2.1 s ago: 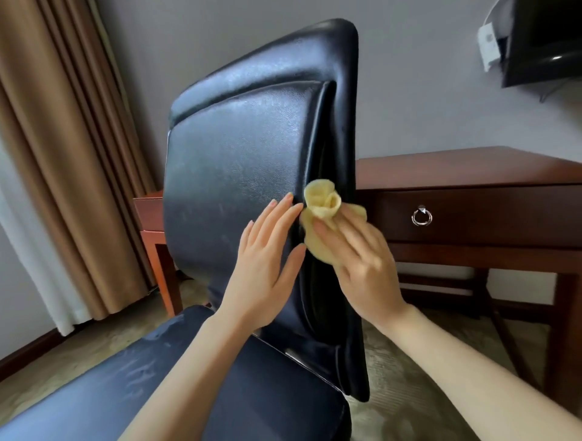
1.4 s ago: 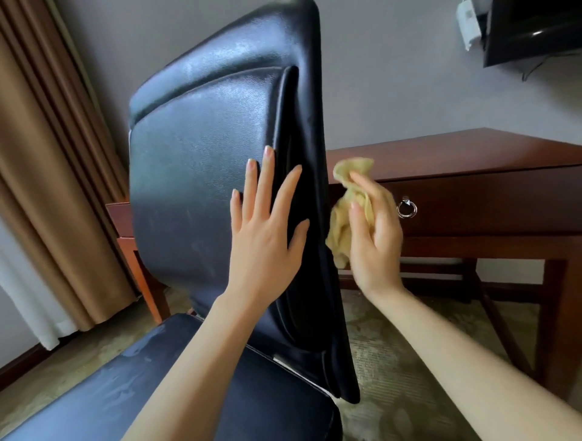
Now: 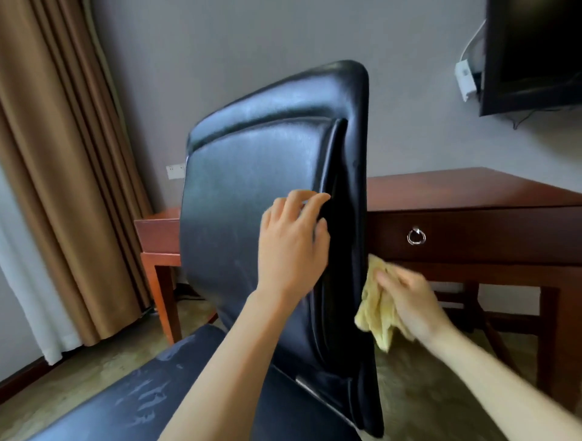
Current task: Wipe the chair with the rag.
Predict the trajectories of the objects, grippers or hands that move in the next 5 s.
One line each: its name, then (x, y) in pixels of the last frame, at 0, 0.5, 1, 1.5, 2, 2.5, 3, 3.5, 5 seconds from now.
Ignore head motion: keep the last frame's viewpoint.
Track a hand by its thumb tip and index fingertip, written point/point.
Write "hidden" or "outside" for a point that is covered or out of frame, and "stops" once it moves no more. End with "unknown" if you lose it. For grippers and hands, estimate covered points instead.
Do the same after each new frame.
yellow rag: (378, 303) (378, 99) (451, 70) outside hidden hidden hidden hidden hidden
black leather swivel chair: (255, 282) (254, 181) (228, 48) outside hidden hidden hidden hidden hidden
left hand: (320, 219)/(324, 192) (331, 84)/(319, 64) (386, 3)/(343, 3) unknown
right hand: (376, 273)/(366, 288) (375, 70)/(363, 80) (415, 59)/(394, 64) outside unknown

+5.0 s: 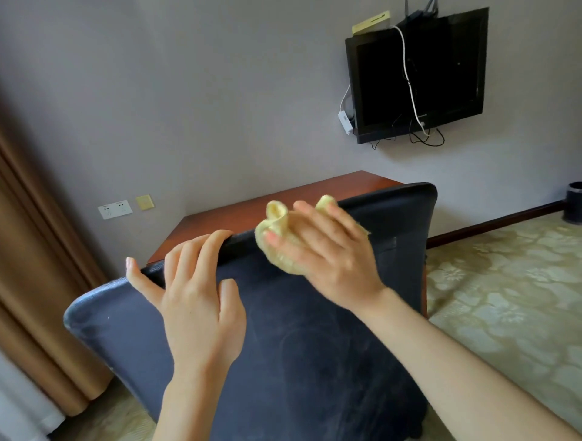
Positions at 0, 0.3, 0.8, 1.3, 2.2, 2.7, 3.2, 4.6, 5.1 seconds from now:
yellow rag: (291, 236) (396, 185) (356, 190) (126, 280) (191, 280) (128, 314) (243, 314) (264, 237) (295, 309)
black leather swivel chair: (291, 336) (299, 337) (276, 365) (266, 375) (271, 375) (273, 359) (282, 376) (285, 368) (297, 351)
left hand: (216, 281)/(226, 237) (221, 280)/(234, 234) (121, 335)/(98, 278) (100, 387)/(76, 304) (131, 392)/(97, 313) (123, 427)/(130, 343) (145, 409)/(101, 338) (144, 372)/(65, 315) (218, 332)/(210, 248)
right hand: (299, 228)/(275, 217) (403, 197)/(393, 173) (350, 196)/(343, 182) (84, 312)/(68, 302) (180, 287)/(129, 287) (115, 351)/(85, 333) (234, 331)/(206, 337) (226, 270)/(210, 271) (270, 342)/(256, 338)

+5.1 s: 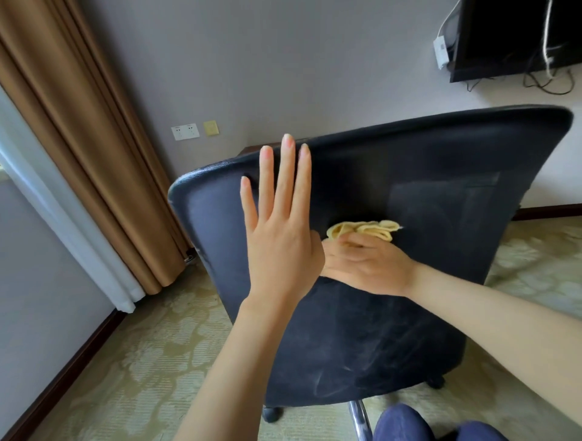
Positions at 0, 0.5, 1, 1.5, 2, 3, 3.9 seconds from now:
yellow rag: (362, 231) (434, 168) (351, 175) (398, 261) (385, 174) (498, 168) (473, 317)
black leather swivel chair: (364, 264) (362, 273) (352, 276) (337, 281) (335, 276) (335, 269) (350, 279)
left hand: (288, 233)/(295, 148) (288, 227)/(279, 147) (251, 247)/(233, 166) (275, 268)/(266, 198) (282, 259)/(263, 197) (347, 266)/(361, 187) (378, 276)/(389, 209)
right hand: (334, 253)/(317, 251) (388, 197)/(374, 194) (317, 203)/(305, 198) (388, 278)/(377, 278) (343, 206)/(330, 209) (453, 189)/(440, 184) (473, 304)/(449, 281)

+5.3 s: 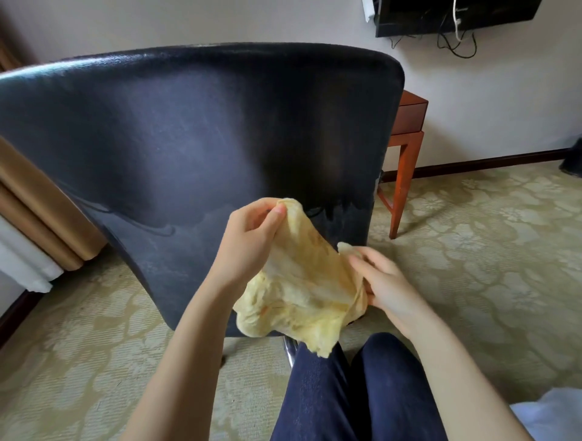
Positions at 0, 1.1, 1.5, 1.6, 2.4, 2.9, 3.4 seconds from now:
yellow rag: (300, 280) (340, 298) (322, 267) (313, 274) (306, 253) (321, 258) (382, 135)
black leather swivel chair: (232, 191) (232, 191) (232, 191) (232, 191) (232, 191) (232, 191) (246, 184)
left hand: (282, 203)/(299, 210) (284, 272)/(290, 266) (261, 229)/(270, 233) (256, 220)/(264, 228) (307, 244)/(297, 237) (373, 274)/(371, 241) (296, 208)/(302, 156)
right hand: (343, 255)/(335, 248) (376, 278)/(357, 210) (395, 248)/(376, 247) (395, 243)/(392, 251) (291, 291)/(289, 246) (356, 254)/(352, 242) (348, 148)/(379, 111)

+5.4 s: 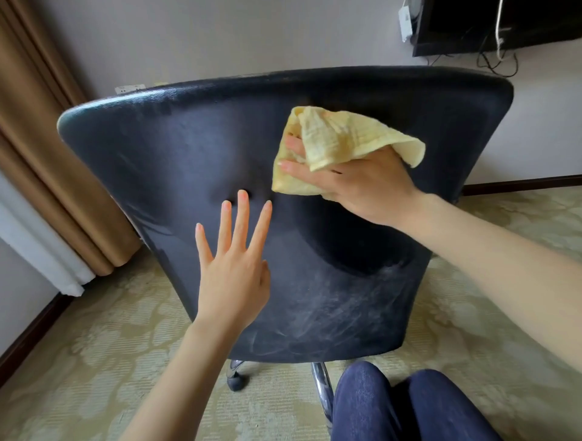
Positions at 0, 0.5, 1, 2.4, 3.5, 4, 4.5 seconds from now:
yellow rag: hidden hidden (274, 178) (163, 154) (235, 205) (231, 239) (228, 267)
black leather swivel chair: (300, 218) (298, 213) (300, 218) (291, 219) (294, 223) (285, 220) (285, 224)
left hand: (260, 261)/(264, 201) (244, 266)/(247, 210) (214, 259)/(222, 210) (219, 285)/(194, 230) (153, 282)/(141, 219) (168, 315)/(155, 258) (164, 310)/(156, 249)

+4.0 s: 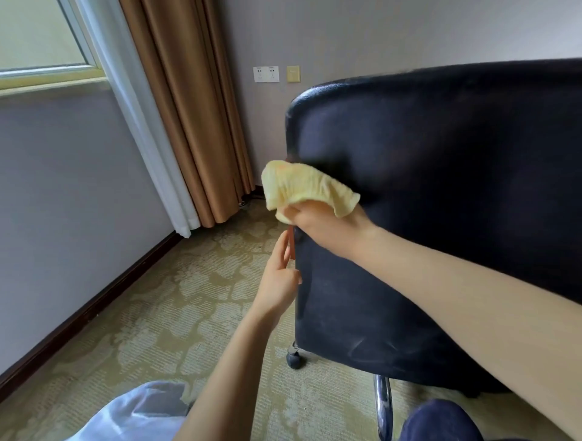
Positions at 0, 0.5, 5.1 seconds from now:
yellow rag: (374, 232) (359, 258) (448, 240)
black leather swivel chair: (432, 227) (431, 232) (422, 219)
left hand: (292, 283)/(289, 228) (290, 277)/(292, 220) (383, 271)/(359, 222)

